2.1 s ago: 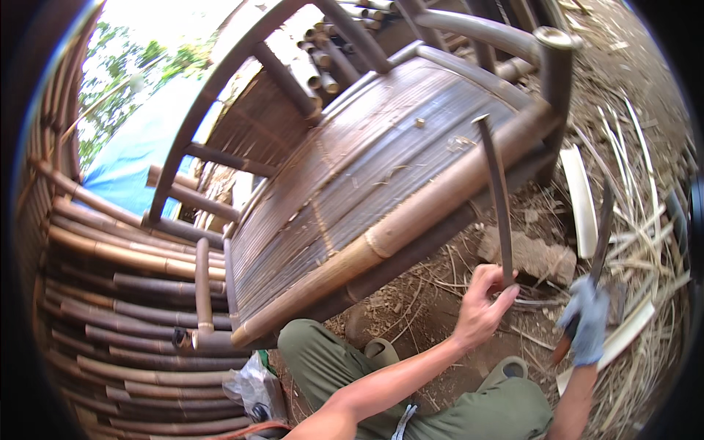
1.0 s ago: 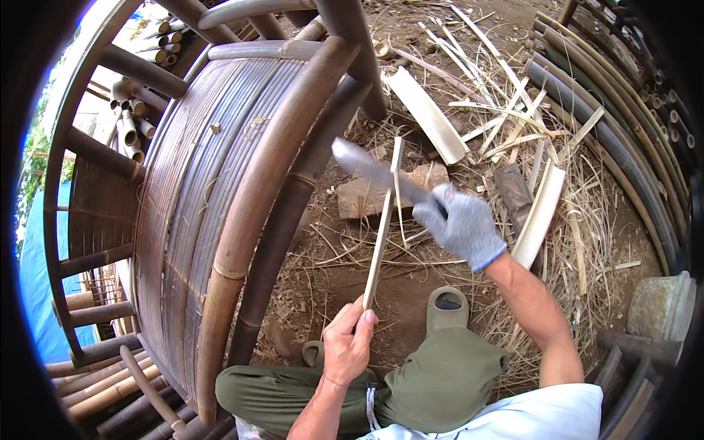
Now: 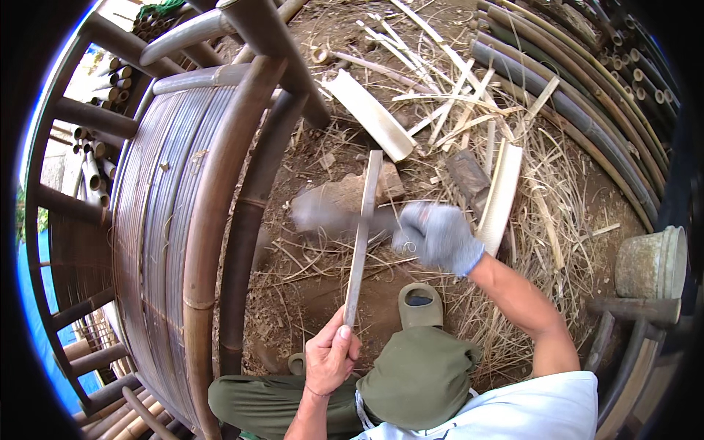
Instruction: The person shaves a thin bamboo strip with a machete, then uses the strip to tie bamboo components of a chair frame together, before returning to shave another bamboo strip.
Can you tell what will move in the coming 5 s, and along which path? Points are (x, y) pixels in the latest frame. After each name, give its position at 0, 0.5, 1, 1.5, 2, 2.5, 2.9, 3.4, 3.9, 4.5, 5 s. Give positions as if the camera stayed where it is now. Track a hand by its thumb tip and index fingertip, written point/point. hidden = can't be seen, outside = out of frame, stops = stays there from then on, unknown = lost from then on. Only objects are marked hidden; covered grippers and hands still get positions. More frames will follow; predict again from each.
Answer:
machete with wooden handle: (363, 220) (510, 221) (468, 202) (454, 205) (460, 205) (460, 197) (460, 192) (416, 173) (404, 181) (377, 196) (376, 205)
narrow bamboo slat with dark skin: (362, 236) (388, 216) (430, 195) (436, 206) (442, 196) (431, 180) (421, 164) (405, 142) (386, 192) (318, 200) (351, 191)
pale thin bamboo strip: hidden hidden hidden hidden hidden hidden hidden (471, 125) (474, 180) (414, 135) (400, 152)
left hand: (348, 328)/(349, 303) (359, 249)/(361, 224) (440, 204)/(428, 181) (441, 225)/(439, 207) (451, 226)/(450, 209) (544, 135)/(516, 109) (478, 99)/(448, 110) (449, 136)/(429, 135) (469, 196)/(459, 199) (248, 206)/(284, 217) (271, 218)/(303, 227)
right hand: (410, 223)/(417, 217) (503, 252)/(497, 236) (482, 269)/(476, 251) (474, 275)/(470, 260) (480, 277)/(476, 261) (484, 255)/(486, 248) (459, 230)/(464, 229) (429, 209)/(436, 212) (412, 230)/(423, 223) (390, 226)/(405, 223) (387, 224)/(401, 222)

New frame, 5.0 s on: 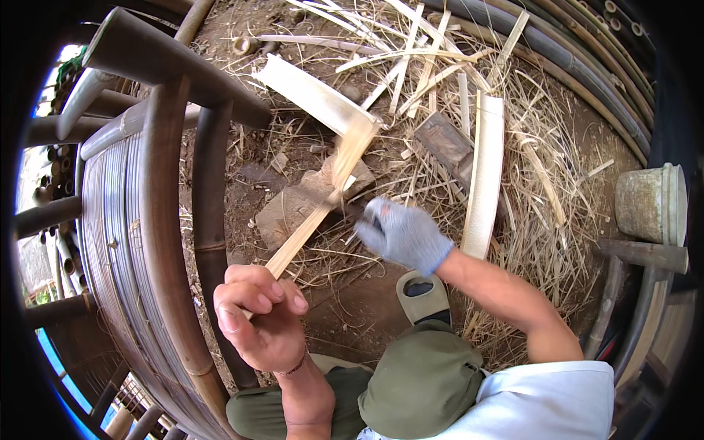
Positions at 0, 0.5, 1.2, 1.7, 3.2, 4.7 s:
machete with wooden handle: (343, 207) (364, 174) (350, 253) (411, 120) (379, 171) (423, 150)
narrow bamboo slat with dark skin: (299, 236) (308, 229) (330, 245) (354, 284) (356, 322) (209, 317)
pale thin bamboo strip: (354, 145) (388, 104) stops
left hand: (217, 313)/(258, 301) (218, 311)/(262, 296) (347, 317)/(348, 305) (358, 373)/(356, 353) (348, 321)/(360, 293) (287, 310)/(271, 293)
right hand: (362, 227)/(377, 217) (378, 207)/(398, 209) (380, 280)/(390, 251) (419, 159)/(432, 171) (366, 175)/(361, 185) (416, 168)/(416, 167)

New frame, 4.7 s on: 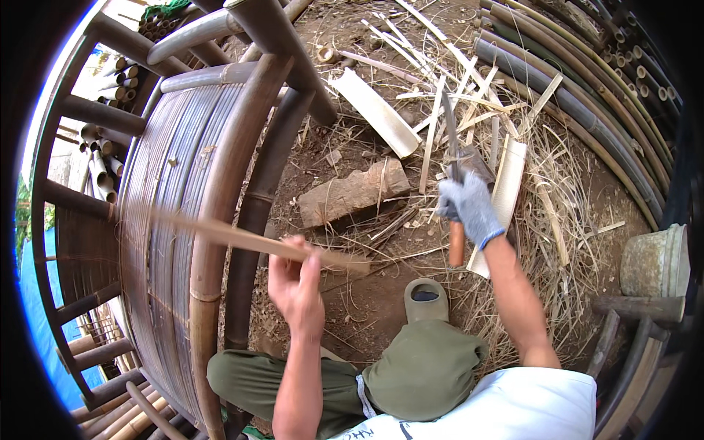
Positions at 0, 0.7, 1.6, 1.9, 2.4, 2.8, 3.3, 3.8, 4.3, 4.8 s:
machete with wooden handle: (454, 167) (407, 181) (404, 186) (405, 187) (405, 173) (419, 171) stops
narrow bamboo slat with dark skin: (248, 240) (326, 218) (338, 230) (342, 221) (321, 179) (197, 157) (56, 255) (53, 258) (58, 244) (55, 251)
left hand: (318, 255)/(308, 239) (378, 188)/(372, 184) (387, 188)/(381, 183) (387, 187)/(381, 182) (365, 168)/(365, 179) (247, 138)/(258, 178) (63, 216)/(66, 224) (54, 224)/(57, 231) (58, 216)/(59, 226) (54, 221)/(58, 236)
right hand: (446, 180)/(447, 181) (423, 210)/(425, 205) (416, 203)/(422, 210) (415, 208)/(418, 209) (418, 201)/(429, 194) (306, 69)/(302, 84) (202, 172)/(203, 159) (204, 190)/(201, 180) (201, 193)/(198, 183) (180, 200)/(179, 182)

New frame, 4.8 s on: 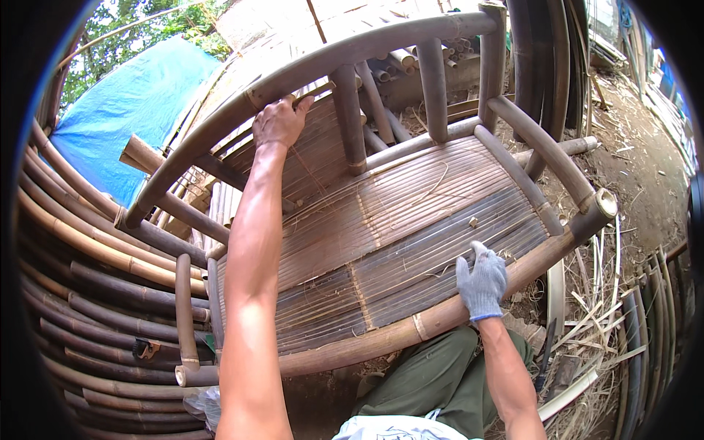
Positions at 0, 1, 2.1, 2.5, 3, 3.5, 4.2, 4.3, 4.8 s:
narrow bamboo slat with dark skin: (277, 110) (280, 114) (287, 112) (287, 113) (293, 104) (275, 120) (286, 113) (290, 111) (271, 119)
thin reddish binding strand: hidden hidden hidden hidden hidden (292, 144) (292, 144) (292, 146) (268, 150)
left hand: (315, 94)/(291, 102) (287, 115)/(271, 115) (301, 102)/(279, 118) (303, 106)/(280, 121) (276, 132)/(268, 122) (252, 140)/(243, 134) (271, 127)/(263, 122) (275, 123)/(269, 121) (249, 144)/(255, 128)
right hand: (464, 253)/(473, 241) (329, 93)/(312, 100) (332, 76)/(310, 96) (327, 81)/(324, 98) (351, 81)/(352, 67) (322, 88)/(290, 52) (295, 157)/(317, 144) (295, 154)/(307, 153) (402, 148)/(390, 129)

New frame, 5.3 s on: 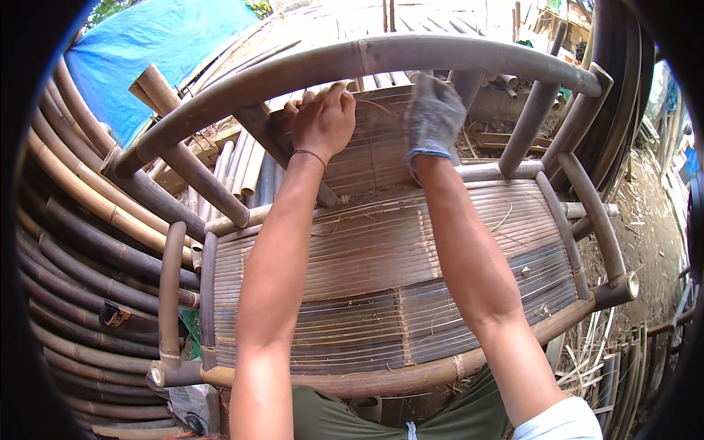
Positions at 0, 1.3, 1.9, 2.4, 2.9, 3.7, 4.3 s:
thin reddish binding strand: (376, 107) (378, 127) (373, 120) (392, 125) (390, 105) (417, 97) (386, 107)
left hand: (345, 95)/(346, 83) (364, 142)/(366, 145) (359, 141)/(361, 145) (333, 106)/(330, 84) (450, 164)/(453, 132) (343, 119)/(335, 80) (364, 111)/(355, 88)
right hand: (423, 75)/(418, 82) (392, 161)/(395, 134) (368, 162)/(367, 134) (569, 345)/(576, 350) (615, 382)/(626, 368) (442, 113)/(432, 113) (449, 74)/(450, 86)

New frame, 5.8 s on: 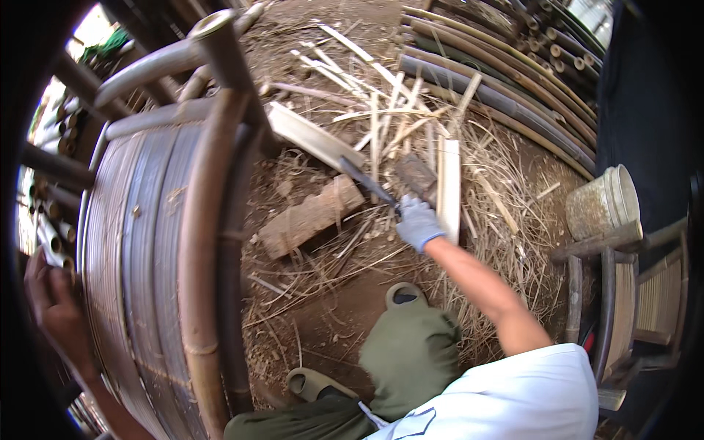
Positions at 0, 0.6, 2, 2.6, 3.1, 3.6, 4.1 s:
machete with wooden handle: (380, 192) (510, 185) (409, 181) (408, 193) (410, 190) (440, 245) (425, 176)
wide pale split bamboo piece: (450, 189) (444, 173) (394, 204) (399, 210) (402, 207) (405, 199) (408, 193)
left hand: (103, 283)/(89, 248) (444, 231)/(432, 217) (398, 209)/(392, 192) (402, 212)/(402, 198) (402, 210)/(401, 196) (470, 151)/(442, 120) (468, 158)/(441, 112)
right hand: (404, 218)/(408, 206) (494, 203)/(493, 199) (440, 255)/(437, 223) (438, 259)/(435, 224) (440, 257)/(439, 226) (422, 253)/(425, 232) (443, 213)/(446, 194)

